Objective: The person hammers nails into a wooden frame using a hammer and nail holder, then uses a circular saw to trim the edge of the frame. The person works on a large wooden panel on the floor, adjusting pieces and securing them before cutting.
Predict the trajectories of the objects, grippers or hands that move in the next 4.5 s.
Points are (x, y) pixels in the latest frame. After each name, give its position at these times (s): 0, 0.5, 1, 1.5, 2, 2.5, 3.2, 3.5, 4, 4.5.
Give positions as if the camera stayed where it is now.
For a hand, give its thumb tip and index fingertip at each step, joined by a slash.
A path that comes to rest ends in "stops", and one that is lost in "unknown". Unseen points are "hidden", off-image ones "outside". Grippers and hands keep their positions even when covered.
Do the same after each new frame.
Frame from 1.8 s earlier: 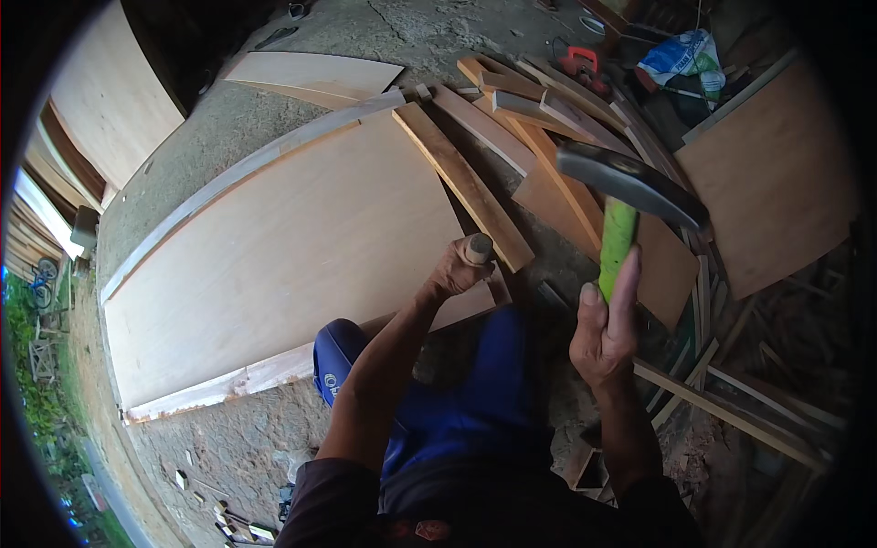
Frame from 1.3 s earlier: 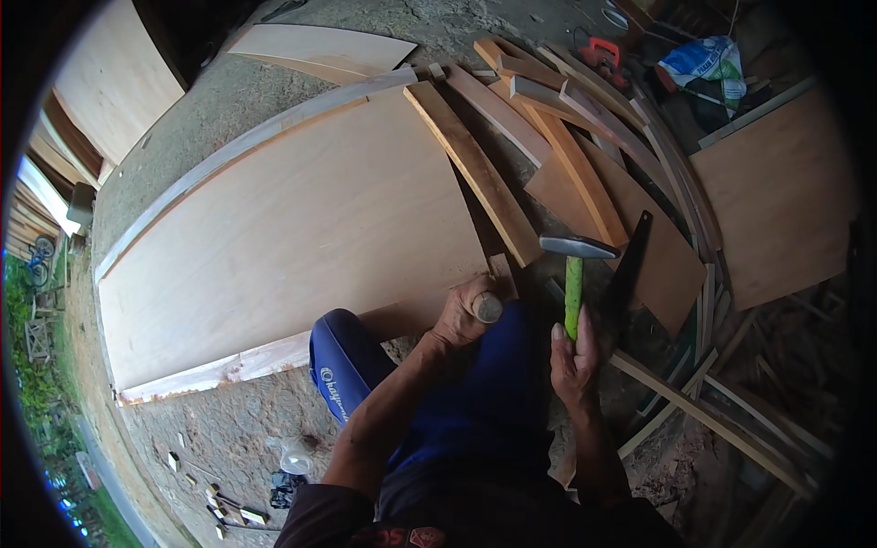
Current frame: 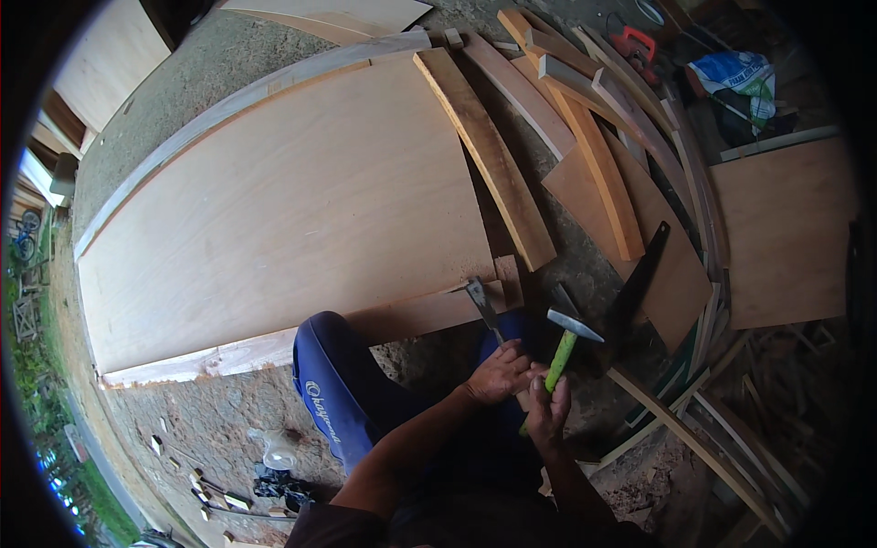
hammer with green handle: (559, 359) (615, 352) (594, 359) (583, 356) (582, 353) (616, 304) (768, 432) (610, 317) (735, 492) (514, 335)
chisel with wooden handle: (493, 326) (462, 246) (464, 236) (447, 255) (460, 255) (467, 255) (459, 267) (461, 271) (470, 278) (468, 292)
left hand: (525, 383)/(536, 371) (497, 244)/(483, 250) (507, 241)/(486, 214) (480, 266)/(463, 259) (484, 269)/(471, 263) (491, 271)/(482, 262) (480, 283)/(469, 274) (483, 283)/(472, 275) (491, 291)/(483, 282) (490, 302)/(481, 294)
right hand: (537, 382)/(537, 375) (589, 365)/(587, 362) (571, 374)/(567, 372) (559, 375)/(556, 372) (558, 373)/(556, 370) (576, 367)/(602, 312) (624, 437)/(719, 420) (559, 400)/(587, 332) (596, 442)/(643, 375) (538, 384)/(541, 336)

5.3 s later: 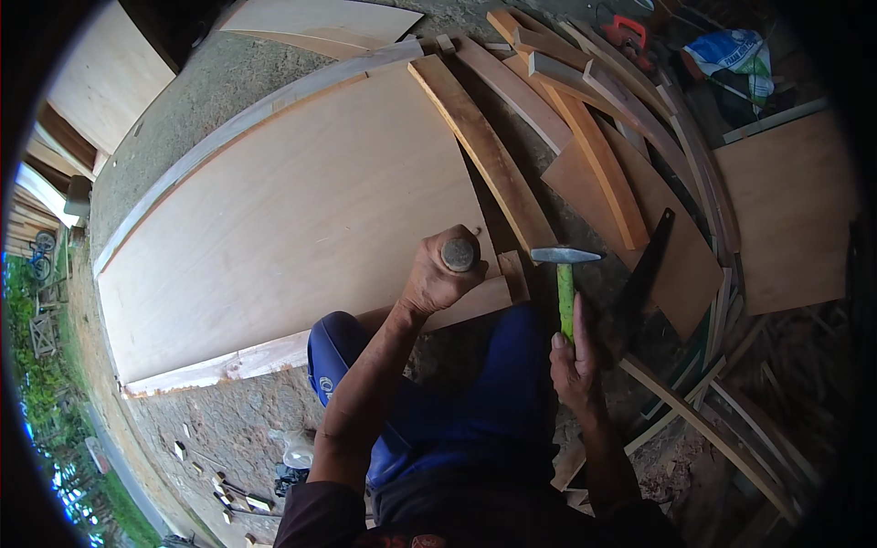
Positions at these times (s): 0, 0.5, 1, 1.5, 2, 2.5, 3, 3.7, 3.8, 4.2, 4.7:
hammer with green handle: (566, 296) (559, 296) (587, 290) (620, 364) (514, 295) (573, 323) (569, 316) (621, 340) (533, 309) (523, 299) (530, 304)
chisel with wooden handle: (458, 255) (466, 257) (465, 269) (477, 274) (478, 272) (423, 279) (458, 266) (471, 274) (477, 278) (480, 274) (479, 281)
left hand: (483, 267)/(473, 258) (490, 272)/(478, 260) (483, 284)/(479, 271) (494, 286)/(488, 275) (503, 294)/(500, 279) (454, 268)/(439, 266) (484, 276)/(475, 266) (490, 287)/(486, 271) (498, 291)/(498, 271) (500, 282)/(490, 272) (503, 289)/(501, 278)
right hand: (558, 337)/(576, 295) (555, 334)/(575, 289) (559, 354)/(561, 312) (576, 394)/(590, 346) (532, 347)/(533, 306) (560, 364)/(577, 326) (559, 357)/(574, 318) (568, 365)/(587, 319) (551, 356)/(554, 314) (538, 362)/(549, 314) (540, 351)/(547, 310)

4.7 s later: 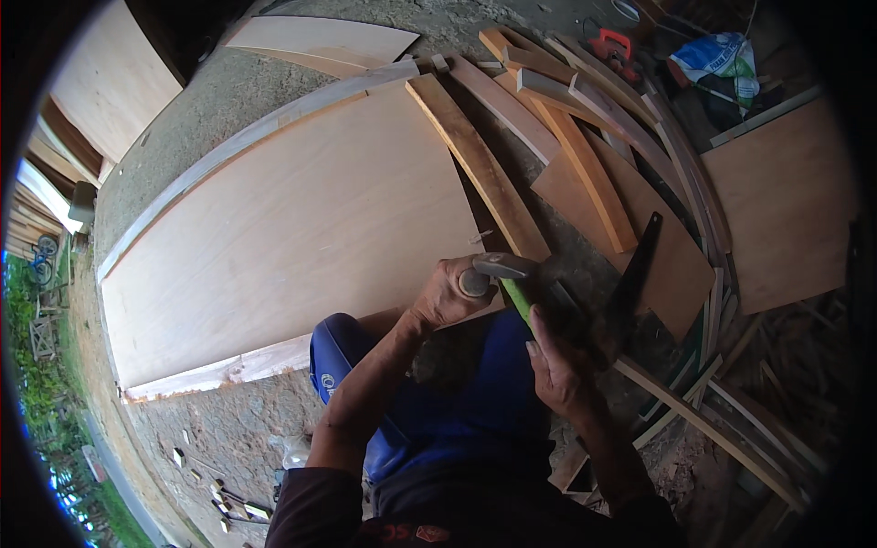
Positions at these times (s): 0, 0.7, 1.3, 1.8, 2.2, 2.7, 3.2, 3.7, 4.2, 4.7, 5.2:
hammer with green handle: (519, 300) (562, 308) (542, 291) (718, 433) (551, 299) (552, 303) (555, 303) (572, 312) (545, 263) (586, 270) (587, 276)
chisel with wooden handle: (473, 282) (460, 272) (465, 279) (478, 283) (469, 276) (429, 259) (449, 261) (488, 324) (471, 222) (574, 250) (575, 251)
left hand: (496, 290)/(494, 279) (478, 282)/(470, 273) (482, 290)/(474, 280) (489, 296)/(493, 278) (493, 277)/(478, 274) (466, 254)/(450, 252) (484, 262)/(473, 261) (522, 350)/(519, 344) (471, 197)/(488, 203) (410, 256)/(385, 243) (431, 286)/(414, 266)
right hand: (531, 345)/(535, 304) (555, 352)/(569, 316) (542, 338)/(551, 293) (618, 416)/(604, 395) (552, 343)/(565, 304) (551, 346)/(565, 309) (552, 346)/(564, 313) (562, 353)/(578, 322) (544, 286)/(555, 279) (576, 290)/(583, 287) (578, 299)/(588, 296)

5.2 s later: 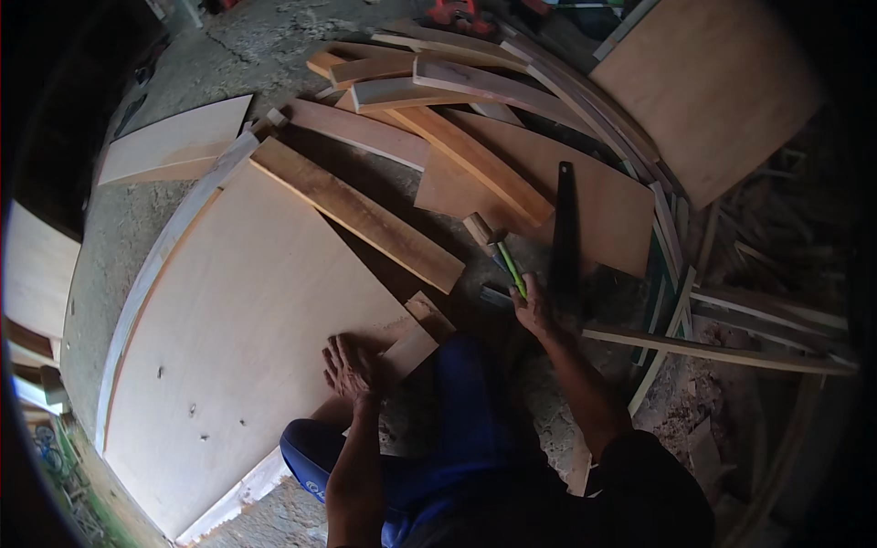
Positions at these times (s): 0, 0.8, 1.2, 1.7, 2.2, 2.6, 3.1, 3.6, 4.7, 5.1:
hammer with green handle: (511, 267) (617, 387) (612, 364) stops
yellow-brown wooden plank: (356, 214) (356, 214) (356, 214) (350, 204) (353, 209) (336, 230) (314, 230) (318, 235) stops
left hand: (363, 350)/(339, 337) (364, 346)/(342, 333) (368, 349)/(344, 336) (365, 356)/(346, 340) (372, 355)/(350, 337) (376, 353)/(346, 336) (376, 353)/(347, 337) (399, 356)/(368, 332) (389, 361)/(385, 336) (394, 357)/(389, 340)
right hand: (514, 291)/(523, 282) (587, 392)/(599, 388) (498, 302)/(506, 280) (430, 304)/(420, 291) (409, 278)/(408, 217) (384, 310)/(384, 255) (358, 315)/(364, 266) (348, 322)/(352, 263) (372, 295)/(392, 283) (371, 297)/(390, 285)

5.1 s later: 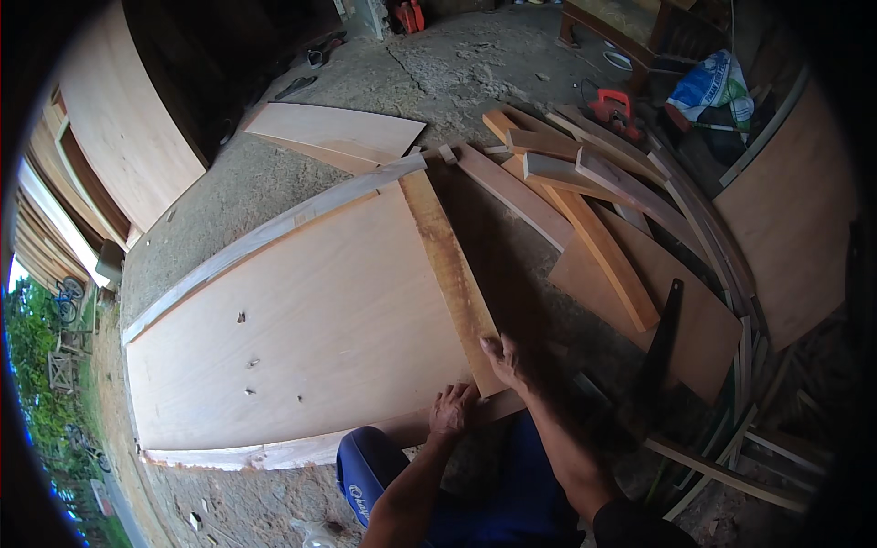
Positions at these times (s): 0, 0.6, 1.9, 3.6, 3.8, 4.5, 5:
hammer with green handle: (655, 479) (655, 479) (655, 479) (655, 479) (655, 479) (621, 511) (567, 422)
left hand: (473, 403)/(475, 387) (472, 401)/(472, 388) (477, 406)/(456, 386) (477, 386)/(458, 360) (472, 385)/(458, 358) (478, 389)/(460, 359) (489, 391)/(464, 358)
right hand: (484, 341)/(501, 338) (484, 339)/(500, 339) (502, 386)/(506, 358) (506, 396)/(507, 384) (547, 431)/(555, 421) (624, 496)/(634, 491) (573, 428)/(587, 411)

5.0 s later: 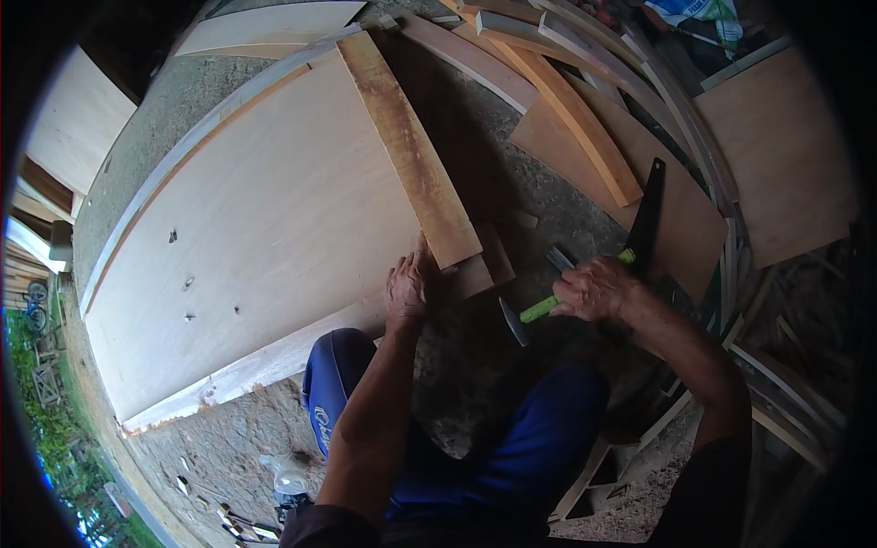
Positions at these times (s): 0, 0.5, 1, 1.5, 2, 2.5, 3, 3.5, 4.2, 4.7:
hammer with green handle: (551, 303) (531, 300) (514, 280) (524, 258) (495, 277) (507, 273) (487, 244) (494, 244) stops
left hand: (451, 271)/(419, 234) (442, 274)/(422, 236) (438, 274)/(423, 236) (435, 278)/(428, 238) (433, 270)/(425, 232) (448, 270)/(419, 235) (405, 237)/(404, 235) (456, 230)/(454, 245) (430, 169)/(439, 178) (432, 167)/(441, 177)
right hand: (556, 314)/(571, 293) (545, 307)/(549, 287) (529, 298)/(546, 275) (529, 271)/(547, 258) (499, 285)/(497, 303) (500, 282)/(481, 292) (459, 241)/(463, 247) (472, 244)/(476, 250) (482, 251)/(490, 255) (491, 258)/(494, 260)

